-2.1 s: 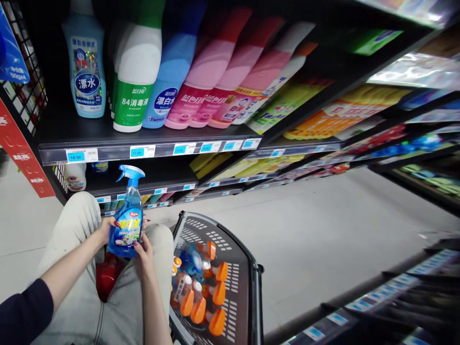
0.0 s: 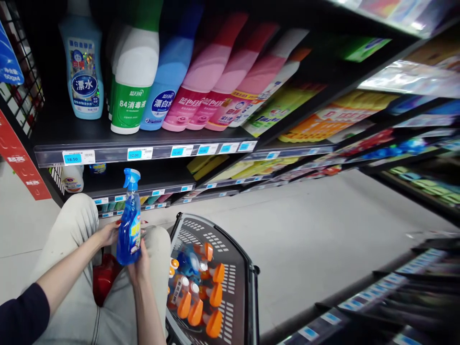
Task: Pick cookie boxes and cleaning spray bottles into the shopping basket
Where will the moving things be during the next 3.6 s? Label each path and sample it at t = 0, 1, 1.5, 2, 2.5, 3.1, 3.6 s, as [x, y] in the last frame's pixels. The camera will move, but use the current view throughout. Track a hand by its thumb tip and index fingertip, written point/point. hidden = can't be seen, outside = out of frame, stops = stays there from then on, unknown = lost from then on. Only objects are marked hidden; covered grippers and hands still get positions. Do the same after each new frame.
right hand: [141, 236]/[128, 232] [132, 237]/[133, 228] [139, 235]/[136, 225] [139, 236]/[139, 226] [138, 238]/[142, 230] [144, 234]/[134, 227] [144, 235]/[135, 226]

